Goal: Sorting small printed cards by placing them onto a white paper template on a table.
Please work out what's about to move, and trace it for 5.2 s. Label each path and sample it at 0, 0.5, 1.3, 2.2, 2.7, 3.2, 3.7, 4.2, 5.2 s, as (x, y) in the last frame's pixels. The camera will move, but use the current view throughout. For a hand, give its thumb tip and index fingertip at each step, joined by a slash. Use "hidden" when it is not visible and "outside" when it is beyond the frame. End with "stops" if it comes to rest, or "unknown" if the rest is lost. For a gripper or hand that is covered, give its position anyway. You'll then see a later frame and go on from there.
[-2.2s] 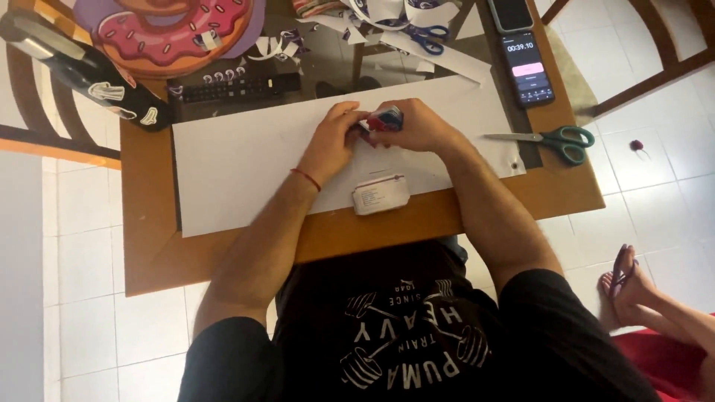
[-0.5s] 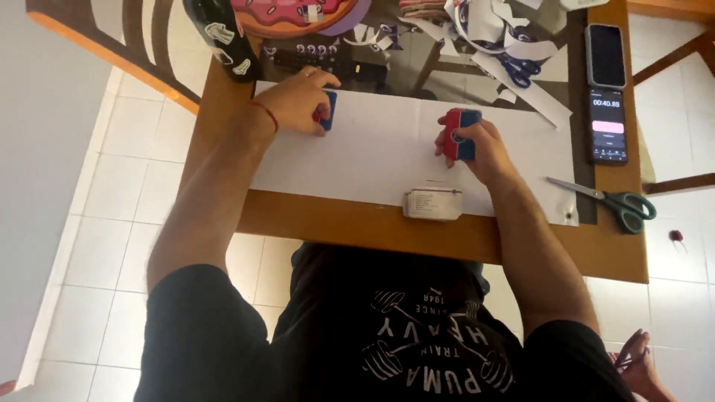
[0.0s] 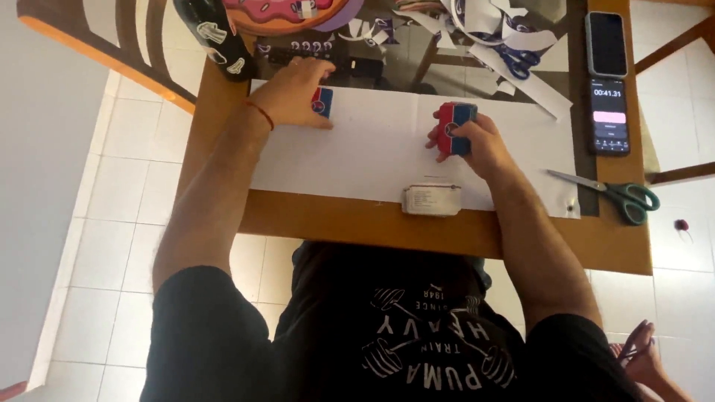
deck of red and blue cards: (456, 127) (454, 123) (460, 122) (462, 119) (470, 118) (461, 122) (471, 119) (462, 121) (465, 122)
left hand: (331, 129)/(331, 71) (437, 118)/(433, 97) (442, 105)/(438, 103) (435, 104)/(427, 105) (420, 118)/(422, 108) (435, 97)/(434, 106) (420, 125)/(416, 109) (443, 113)/(439, 110) (437, 99)/(433, 102)
right hand: (454, 135)/(436, 119) (430, 134)/(438, 119) (435, 129)/(444, 120) (438, 130)/(447, 118) (451, 118)/(453, 114) (439, 130)/(445, 119) (455, 116)/(457, 113) (437, 131)/(445, 122) (441, 129)/(448, 120)

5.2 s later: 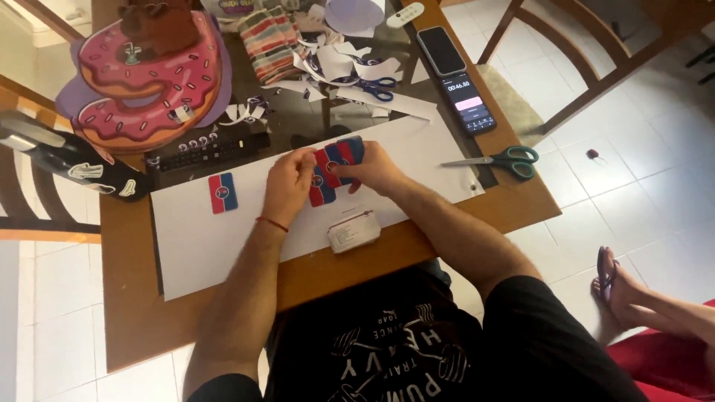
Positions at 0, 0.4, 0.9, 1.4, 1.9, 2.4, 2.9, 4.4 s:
left hand: (313, 149)/(315, 151) (314, 167)/(313, 161) (317, 166)/(308, 163) (319, 169)/(312, 158) (314, 158)/(308, 158) (314, 167)/(309, 154) (314, 153)/(309, 152) (318, 173)/(307, 165)
right hand: (328, 171)/(334, 161) (339, 157)/(340, 154) (338, 165)/(338, 155) (332, 164)/(338, 159) (334, 168)/(338, 159) (331, 162)/(338, 156) (332, 171)/(334, 161) (333, 164)/(339, 160)

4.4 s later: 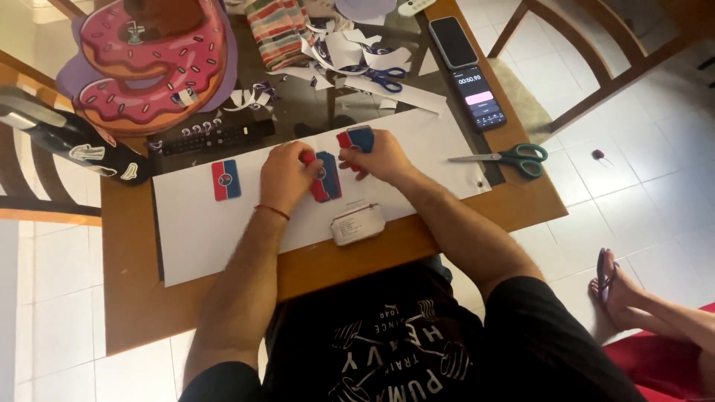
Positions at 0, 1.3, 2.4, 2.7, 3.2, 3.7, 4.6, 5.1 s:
deck of red and blue cards: (356, 142) (352, 152) (353, 155) (348, 167) (346, 161) (347, 160) (348, 153) (356, 143)
small stack of red and blue cards: (325, 179) (318, 170) (330, 165) (325, 165) (316, 160) (259, 171) (251, 172) (251, 172)
left hand: (323, 163)/(312, 155) (329, 193)/(315, 145) (315, 163)/(328, 153) (321, 168)/(330, 152) (331, 179)/(313, 127) (262, 196)/(265, 145) (335, 156)/(321, 136) (322, 161)/(314, 146)
right hand: (339, 154)/(345, 150) (340, 159)/(337, 156) (345, 172)/(340, 156) (339, 178)/(331, 167) (335, 178)/(331, 164) (336, 176)/(330, 159) (336, 171)/(334, 155) (343, 151)/(343, 140)

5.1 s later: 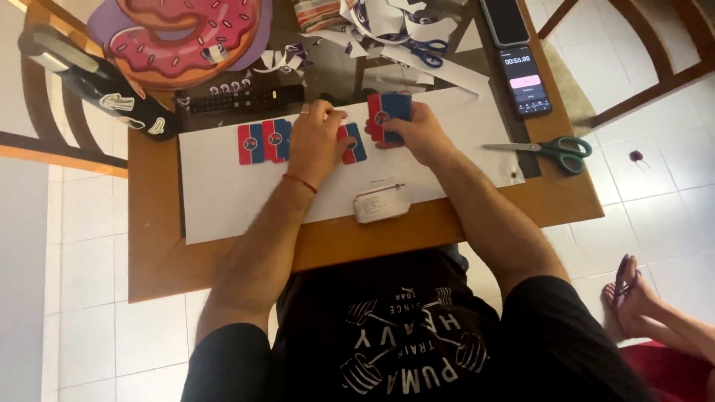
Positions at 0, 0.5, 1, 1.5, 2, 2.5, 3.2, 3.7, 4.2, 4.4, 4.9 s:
small stack of red and blue cards: (351, 144) (364, 154) stops
left hand: (350, 135)/(344, 118) (363, 129)/(357, 108) (354, 136)/(346, 122) (356, 126)/(357, 116) (354, 136)/(349, 126) (356, 129)/(355, 120) (355, 130)/(352, 125) (354, 129)/(354, 119) (358, 137)/(351, 129) (353, 118)/(353, 117) (356, 129)/(355, 125)
right hand: (375, 126)/(375, 114) (363, 145)/(369, 128) (376, 125)/(379, 116) (365, 140)/(369, 125) (374, 133)/(378, 122) (366, 134)/(374, 126) (374, 131)/(379, 119) (373, 126)/(379, 119) (378, 128)/(380, 116) (371, 137)/(375, 124) (377, 120)/(380, 113)

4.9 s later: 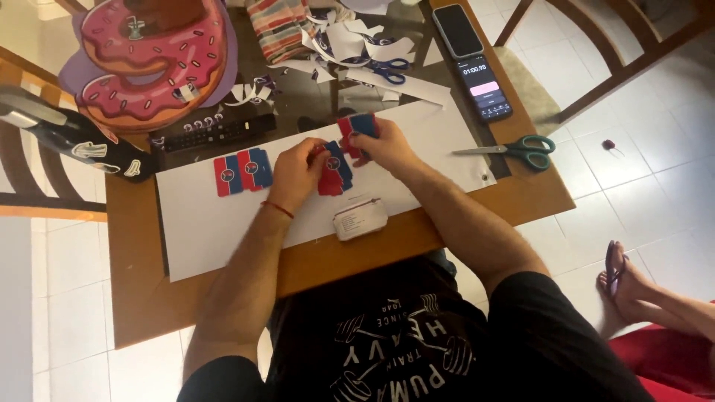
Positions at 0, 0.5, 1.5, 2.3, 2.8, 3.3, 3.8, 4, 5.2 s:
left hand: (327, 150)/(326, 146) (327, 154)/(320, 147) (328, 156)/(320, 146) (325, 147)/(323, 140) (324, 153)/(317, 146) (328, 149)/(324, 139) (325, 152)/(317, 141) (331, 146)/(325, 136) (340, 203)/(332, 149)
right hand: (345, 139)/(347, 133) (350, 142)/(352, 134) (347, 140)/(349, 130) (344, 145)/(347, 139) (350, 141)/(351, 133) (336, 156)/(342, 145) (346, 143)/(349, 135) (337, 160)/(344, 149) (340, 160)/(343, 151)

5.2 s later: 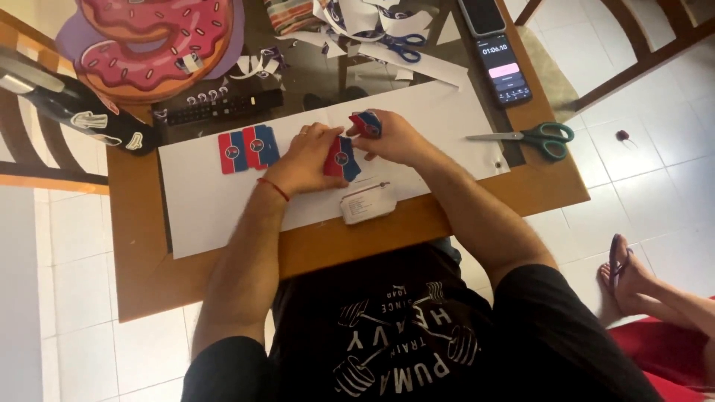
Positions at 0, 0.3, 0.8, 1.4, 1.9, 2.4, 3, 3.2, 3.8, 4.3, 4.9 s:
small stack of red and blue cards: (341, 160) (333, 138) (344, 136) (344, 135) (338, 129) (331, 128) (220, 151) (193, 161) (198, 163) hidden hidden
left hand: (347, 186)/(341, 129) (356, 165)/(335, 119) (334, 141)/(344, 119) (329, 138)/(341, 118) (359, 147)/(328, 95) (350, 141)/(328, 100) (234, 171)/(226, 129) (205, 185)/(205, 164) (209, 186)/(209, 165) (269, 175)/(259, 126) (268, 166)/(264, 118)
right hand: (350, 141)/(353, 132) (343, 160)/(347, 134) (357, 144)/(356, 128) (353, 137)/(359, 134) (352, 138)/(359, 137) (351, 133)/(354, 135) (350, 134)/(356, 141) (346, 138)/(352, 139) (346, 141)/(355, 147) stops

